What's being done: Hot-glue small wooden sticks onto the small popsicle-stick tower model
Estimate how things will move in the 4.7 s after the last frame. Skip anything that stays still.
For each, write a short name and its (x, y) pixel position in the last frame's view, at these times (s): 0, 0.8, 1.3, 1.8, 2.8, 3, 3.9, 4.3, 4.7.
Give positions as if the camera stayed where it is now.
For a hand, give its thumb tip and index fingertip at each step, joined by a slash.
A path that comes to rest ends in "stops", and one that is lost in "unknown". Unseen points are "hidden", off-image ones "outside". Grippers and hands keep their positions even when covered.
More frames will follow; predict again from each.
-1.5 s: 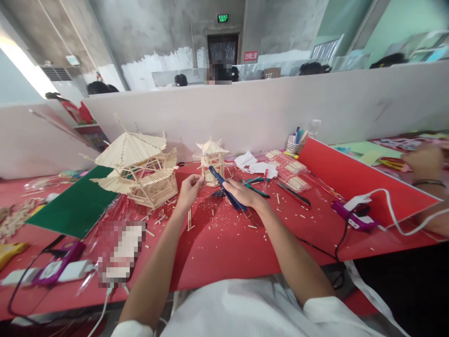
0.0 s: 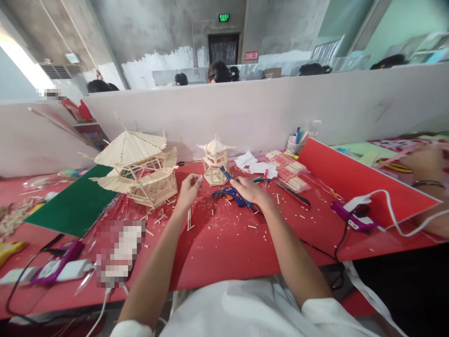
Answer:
blue-handled cutting pliers: (234, 184) (226, 189) (213, 192) (211, 192) stops
right hand: (230, 180)/(235, 189) (222, 185)/(221, 192) (211, 191)/(208, 195) (210, 192)/(206, 196) (211, 190)/(205, 191) stops

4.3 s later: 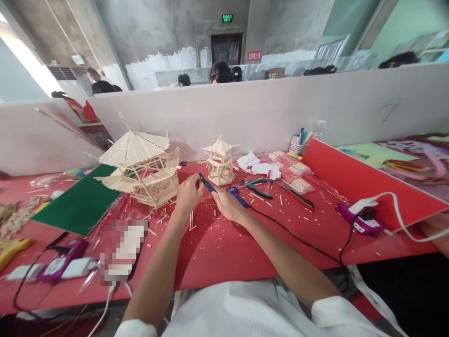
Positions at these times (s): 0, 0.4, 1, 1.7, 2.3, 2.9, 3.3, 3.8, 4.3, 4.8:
blue-handled cutting pliers: (212, 190) (213, 190) (213, 189) (213, 188) (211, 188) (210, 187) (218, 179) (230, 181) (258, 202) (263, 195)
small wooden stick: hidden hidden hidden hidden hidden (200, 177) (208, 179) (206, 177) (211, 182) (217, 187)
left hand: (200, 183)/(202, 184) (201, 183)/(203, 184) (201, 182)/(203, 184) (200, 179)/(201, 181) (202, 180)/(203, 184) (201, 177)/(201, 183) (209, 181)/(209, 185) (207, 178)/(207, 184) (212, 184)/(211, 190) (218, 189)/(216, 194)
right hand: (213, 192)/(207, 192) (212, 193)/(209, 192) (212, 193)/(210, 192) (212, 192)/(211, 189) (212, 193)/(212, 190) (211, 193)/(212, 188) (220, 183)/(216, 179) (228, 188)/(222, 173) (249, 197)/(252, 187) (220, 188)/(216, 188)

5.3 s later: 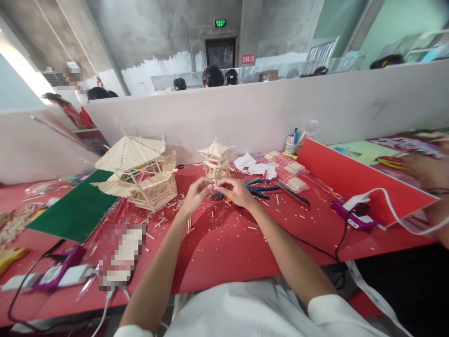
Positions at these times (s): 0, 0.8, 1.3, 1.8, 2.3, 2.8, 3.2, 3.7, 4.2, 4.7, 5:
right hand: (216, 188)/(216, 190) (214, 192)/(214, 194) (215, 189)/(215, 191) (216, 188)/(216, 189) (216, 188)/(216, 190) (214, 189)/(214, 191) (217, 181)/(219, 183) (222, 180)/(223, 181) (217, 185)/(216, 185) (215, 186)/(216, 187) (216, 187)/(218, 190)

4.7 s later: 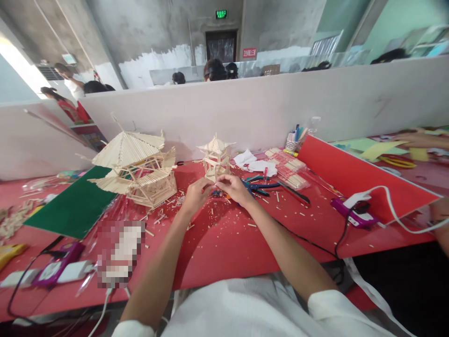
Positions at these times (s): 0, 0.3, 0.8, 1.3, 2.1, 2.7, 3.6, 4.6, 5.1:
small wooden stick: (215, 183) (216, 184) (215, 184) (217, 182) (213, 195) (214, 204) (214, 190) (231, 173) (224, 170)
left hand: (214, 186)/(214, 188) (215, 188)/(216, 190) (211, 188)/(213, 188) (205, 182)/(201, 193) (213, 198)/(213, 202) (209, 206)/(213, 208) (211, 192)/(213, 191) (205, 186)/(210, 186) (201, 184)/(204, 184)
right hand: (214, 183)/(216, 184) (215, 184)/(217, 187) (215, 184)/(218, 186) (215, 183)/(218, 186) (215, 195)/(214, 198) (219, 210)/(218, 212) (218, 190)/(214, 192) (234, 176)/(232, 176) (221, 173)/(222, 173)

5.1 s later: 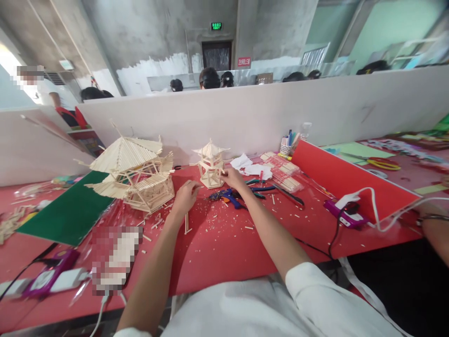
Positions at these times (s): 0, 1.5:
left hand: (199, 188)/(201, 188) (190, 175)/(193, 173)

